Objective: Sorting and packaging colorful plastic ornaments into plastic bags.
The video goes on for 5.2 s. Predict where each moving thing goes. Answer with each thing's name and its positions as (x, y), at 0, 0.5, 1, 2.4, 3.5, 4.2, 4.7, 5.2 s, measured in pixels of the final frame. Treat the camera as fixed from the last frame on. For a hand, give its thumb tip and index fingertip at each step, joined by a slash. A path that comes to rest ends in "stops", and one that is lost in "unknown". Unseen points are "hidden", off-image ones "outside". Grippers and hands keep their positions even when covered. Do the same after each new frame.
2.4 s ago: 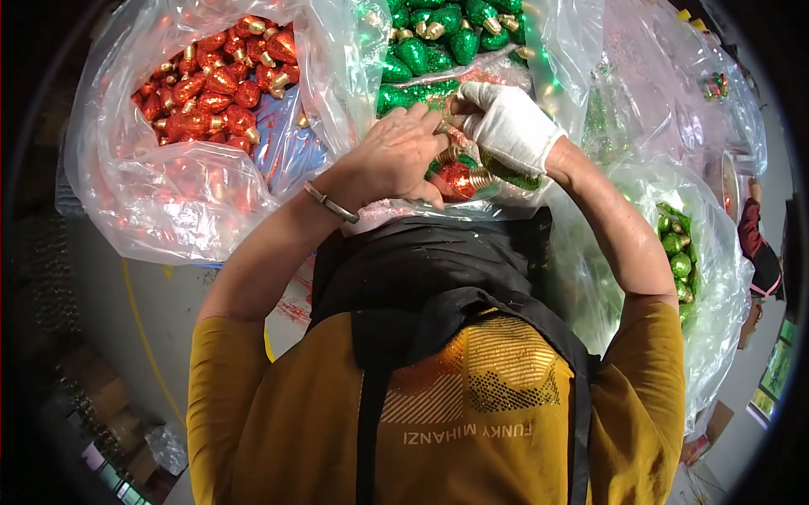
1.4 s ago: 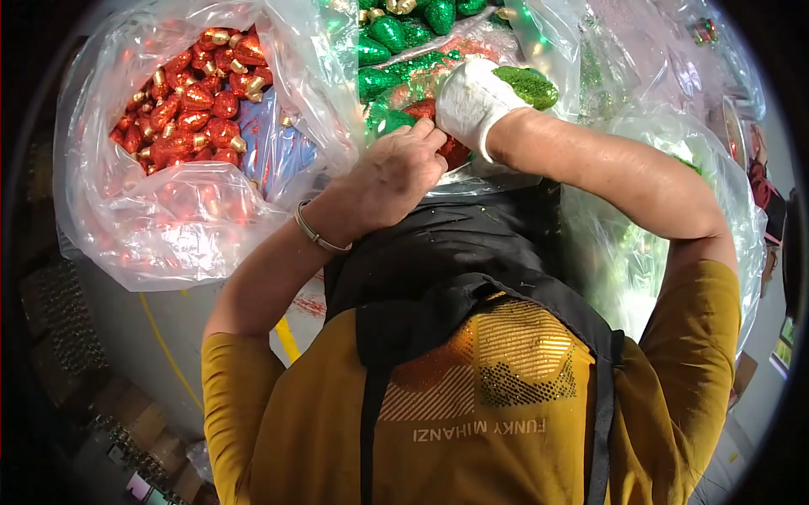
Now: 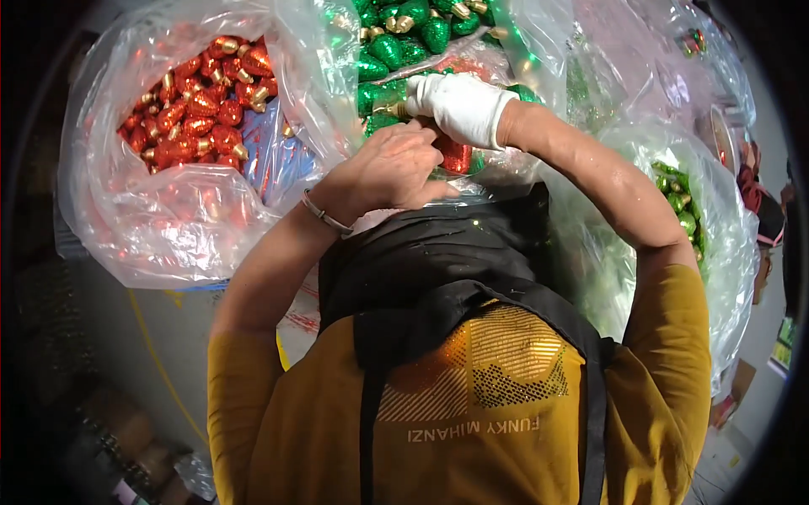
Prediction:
clear plastic tub: (436, 151) (429, 140) (417, 133) (397, 128) (424, 132) (410, 81) (385, 55) (394, 67)
red glitter bulb ornament: (454, 154) (454, 154) (442, 127) (412, 128) (428, 131) (415, 73) (385, 44) (394, 56)
lime glitter bulb ornament: (392, 101) (448, 98) (426, 89) (399, 75) (429, 84) (399, 26) outside (375, 5)
green glitter bulb ornament: (382, 125) hidden hidden (406, 150) (421, 161) hidden hidden hidden
large clear bag of green ornaments: (436, 63) (436, 63) (436, 63) (436, 63) (448, 83) (455, 89) (437, 79) (440, 80)
left hand: (431, 183)/(433, 160) (444, 143)/(447, 110) (406, 124)/(425, 84) (382, 98)/(401, 60) (410, 130)/(409, 106) (387, 77)/(381, 59) (357, 50)/(349, 37) (368, 65)/(361, 52)
right hand: (431, 118)/(422, 113) (474, 141)/(470, 136) (453, 126)/(446, 121) (435, 110)/(435, 104) (467, 157)/(472, 150) (465, 205)/(455, 199) (419, 125)/(421, 110) (444, 109)/(461, 97)

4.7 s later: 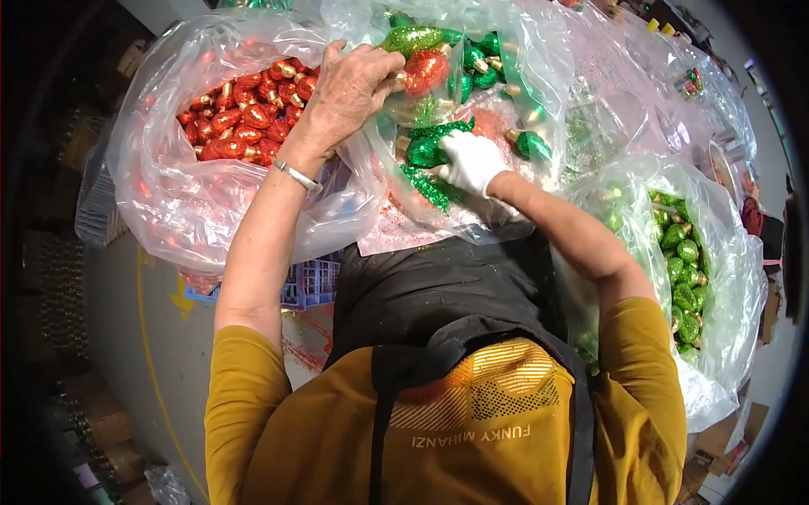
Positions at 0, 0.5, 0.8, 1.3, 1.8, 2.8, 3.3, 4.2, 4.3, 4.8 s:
clear plastic tub: (423, 86) (427, 94) (435, 123) (440, 124) (440, 96) (433, 89) (450, 124) (443, 167) (435, 163) (438, 162)
red glitter bulb ornament: (425, 72) (434, 80) (448, 111) (451, 113) (457, 86) (453, 85) (454, 138) (445, 167) (435, 169) (439, 174)
lime glitter bulb ornament: (412, 40) (420, 46) (436, 80) (430, 89) (428, 63) (426, 61) (440, 105) (451, 142) stops
large clear bag of green ornaments: (461, 107) (464, 112) (466, 103) (469, 96) (476, 96) (465, 86) stops
left hand: (403, 80)/(398, 68) (410, 91)/(406, 79) (421, 124)/(425, 112) (437, 135)/(445, 122) (437, 99)/(445, 88) (429, 102)/(441, 92) (416, 160)/(440, 152) (436, 186)/(449, 147) (433, 187)/(447, 145) (432, 186)/(439, 161)
right hand: (444, 160)/(447, 149) (467, 145)/(482, 136) (473, 188)/(486, 185) (483, 109)/(484, 110) (451, 200)/(460, 191) (428, 174)/(430, 172) (477, 219)/(473, 213) (472, 187)/(468, 185) (465, 188)/(461, 186) (456, 187)/(457, 183)

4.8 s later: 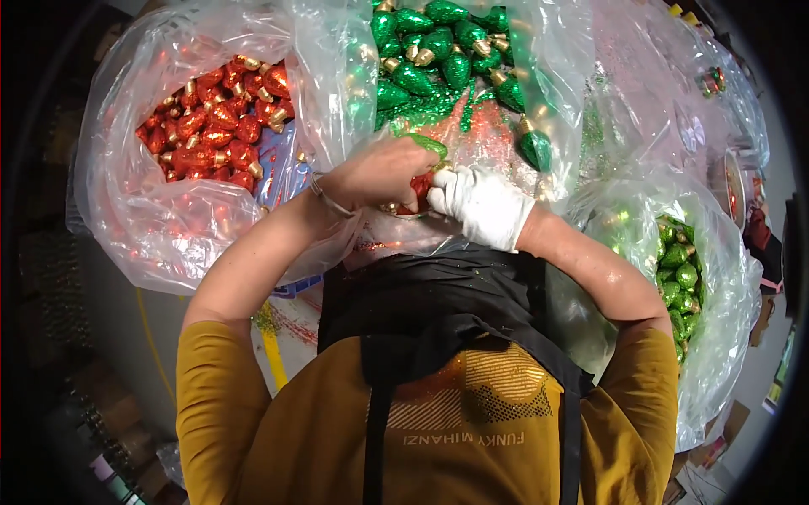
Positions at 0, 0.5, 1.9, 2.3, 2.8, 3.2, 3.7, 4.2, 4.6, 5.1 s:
clear plastic tub: (415, 187) (400, 181) (400, 181) (407, 181) (409, 173) (399, 176) (412, 165) (424, 181) (406, 179) (405, 180)
red glitter bulb ornament: (418, 189) (422, 173) stops
red glitter bulb ornament: hidden hidden (393, 133) (407, 134) (397, 129) (398, 135) (393, 134) (414, 143) (392, 140) (393, 139)
green glitter bulb ornament: (533, 148) (547, 96) (445, 141) (437, 152) (426, 144) (417, 139) (444, 137) (451, 151) (430, 146) hidden
lime glitter bulb ornament: hidden hidden hidden hidden hidden hidden hidden hidden (632, 170) (416, 151)
left hand: (412, 198)/(420, 169) (323, 156)/(312, 146) (391, 166)/(375, 113) (399, 148)/(398, 114) (394, 149)/(389, 118) (399, 146)/(409, 98) (392, 148)/(409, 102) (405, 156)/(418, 110) (396, 158)/(411, 107) (394, 153)/(408, 111)
right hand: (437, 208)/(439, 201) (529, 137)/(537, 126) (451, 124)/(457, 96) (426, 132)/(440, 102) (421, 130)/(426, 96) (431, 124)/(428, 99) (604, 160)/(606, 136) (676, 233)/(685, 232) (628, 175)/(655, 116) (412, 160)/(404, 102)

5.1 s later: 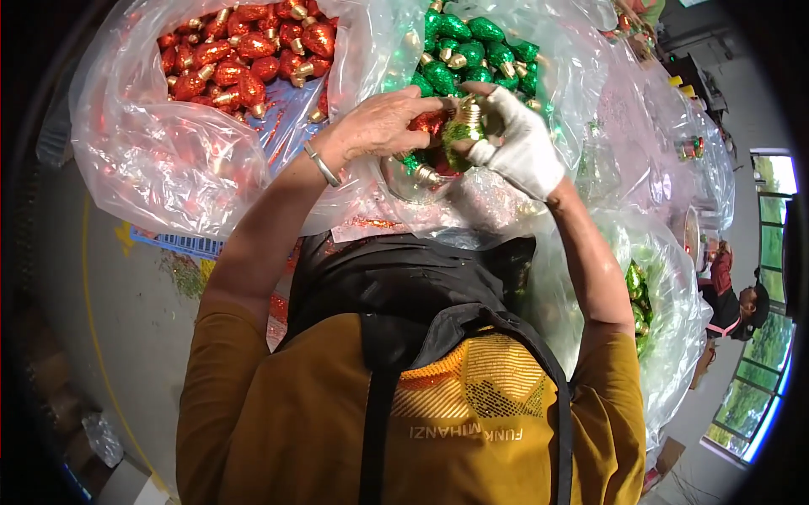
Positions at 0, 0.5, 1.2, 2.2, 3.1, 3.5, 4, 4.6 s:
clear plastic tub: (427, 164) (432, 167) (448, 170) (614, 95) hidden hidden hidden hidden
red glitter bulb ornament: (427, 124) (434, 127) (448, 127) (621, 98) hidden hidden hidden hidden
green glitter bulb ornament: hidden hidden (467, 148) (613, 84) hidden hidden hidden hidden
lime glitter bulb ornament: (463, 136) (458, 158) (436, 179) (628, 79) hidden hidden hidden hidden
clear plastic tub: hidden hidden hidden hidden hidden (614, 155) (446, 168) (492, 119)
left hand: (426, 136)/(447, 104) (434, 129)/(461, 105) (449, 152)/(466, 124) (249, 114)/(257, 121) (263, 143)/(260, 121) (245, 156)/(233, 129) (319, 67)/(324, 26) (290, 118)/(272, 92)
right hand: (459, 142)/(463, 93) (460, 152)/(451, 135) (461, 202)/(468, 191) (635, 89)/(639, 89) (607, 172)/(611, 160) (634, 170)/(639, 147) (470, 165)/(462, 155) (512, 114)/(509, 96)

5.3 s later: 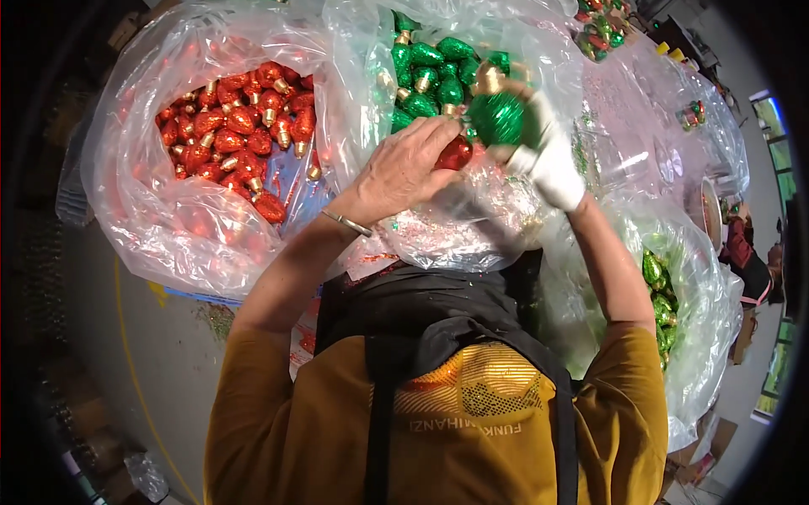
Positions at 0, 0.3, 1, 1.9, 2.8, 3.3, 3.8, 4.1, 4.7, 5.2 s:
clear plastic tub: (449, 177) (445, 190) (421, 218) (437, 234) (444, 238) (448, 231) (451, 219) (456, 215) (458, 211) (457, 219)
red glitter bulb ornament: (453, 153) (447, 175) (434, 223) stops
green glitter bulb ornament: (501, 119) (439, 239) (439, 239) (439, 239) hidden hidden (477, 205) hidden hidden hidden
lime glitter bulb ornament: hidden hidden (662, 259) (448, 203) (468, 235) stops
left hand: (460, 176)/(462, 129) (422, 188)/(429, 153) (400, 222)/(407, 212) (406, 223)/(414, 214) (422, 220)/(423, 210) (427, 211)/(432, 201) (416, 193)/(425, 186) (424, 195)/(430, 189) (430, 198)/(436, 191) (428, 194)/(436, 185)
right hand: (488, 137)/(493, 87) (570, 158)/(575, 127) (664, 256)/(664, 245) (451, 206)/(453, 180) (444, 237)/(441, 223) (432, 211)/(430, 206) (433, 198)/(433, 191) (429, 195)/(415, 181) (439, 201)/(424, 181) (423, 200)/(424, 196)

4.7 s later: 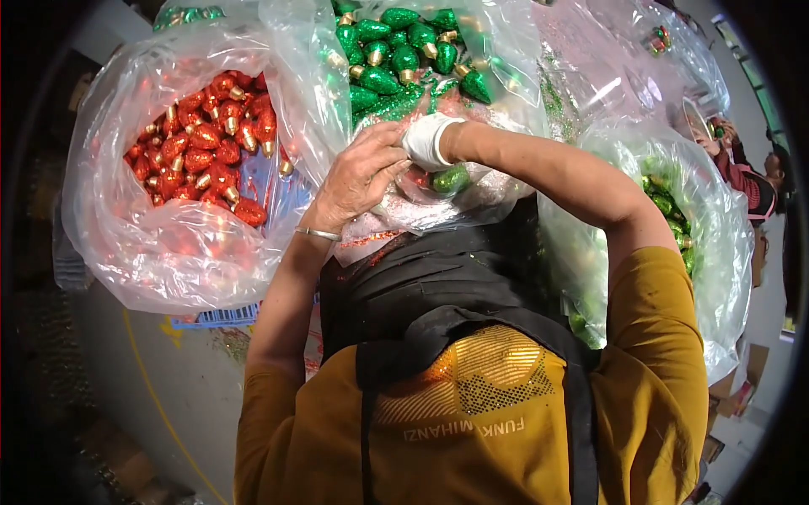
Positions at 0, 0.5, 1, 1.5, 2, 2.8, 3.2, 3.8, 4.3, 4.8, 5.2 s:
clear plastic tub: (432, 170) (433, 178) (427, 184) (428, 179) (414, 180) (409, 174) stops
lime glitter bulb ornament: hidden hidden hidden hidden hidden (600, 107) (434, 131) (471, 123) (480, 126) hidden hidden
red glitter bulb ornament: (249, 212) (249, 212) (249, 212) (249, 212) (250, 214) (252, 217) (263, 217) (257, 228) (370, 53) (395, 128) (399, 134)
left hand: (398, 163)/(403, 154) (395, 159)/(401, 147) (392, 166)/(395, 155) (394, 180)/(403, 166) (364, 172)/(376, 157) (245, 205)/(237, 192) (264, 230)/(265, 199) (252, 231)/(254, 205) (349, 53)/(345, 25) (392, 108)/(402, 106) (421, 114)/(400, 131)
right hand: (414, 168)/(394, 154) (398, 173)/(398, 169) (401, 175)/(397, 170) (444, 201)/(439, 195) (678, 191)/(677, 191) (627, 138)/(622, 132) (452, 139)/(443, 128) (482, 122)/(469, 118) (433, 163)/(436, 150) (447, 136)/(447, 132) (452, 122)/(450, 114)

